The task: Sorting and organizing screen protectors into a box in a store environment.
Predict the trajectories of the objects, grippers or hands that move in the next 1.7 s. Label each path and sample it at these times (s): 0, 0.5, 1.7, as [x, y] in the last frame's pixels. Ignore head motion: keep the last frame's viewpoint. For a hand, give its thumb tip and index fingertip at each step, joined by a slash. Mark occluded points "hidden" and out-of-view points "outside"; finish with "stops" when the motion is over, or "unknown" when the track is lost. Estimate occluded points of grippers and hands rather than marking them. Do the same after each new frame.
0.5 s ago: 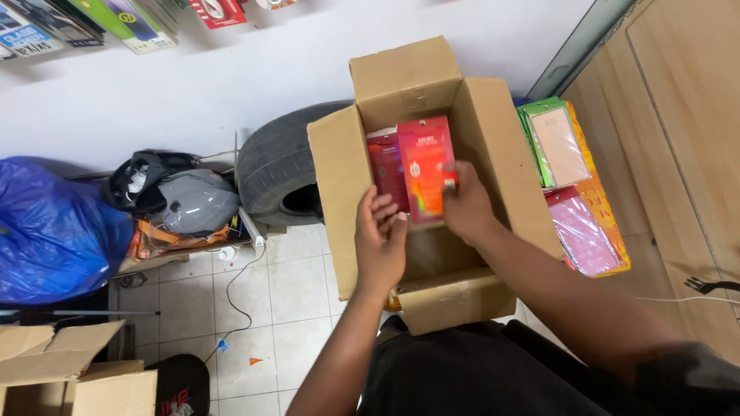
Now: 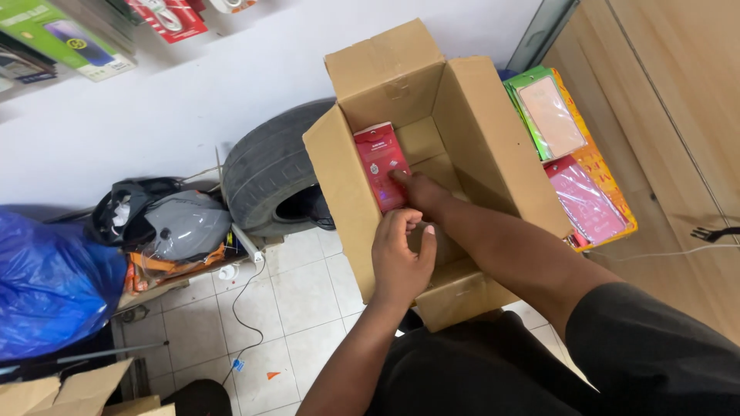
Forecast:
open cardboard box: [428, 179] [428, 179] [420, 165]
green screen protector pack: [548, 116] [548, 116] [570, 94]
left hand: [428, 227]/[418, 216] [445, 227]/[436, 217] [580, 201]/[568, 189]
right hand: [393, 176]/[393, 181] [427, 181]/[429, 143] [560, 129]/[590, 96]

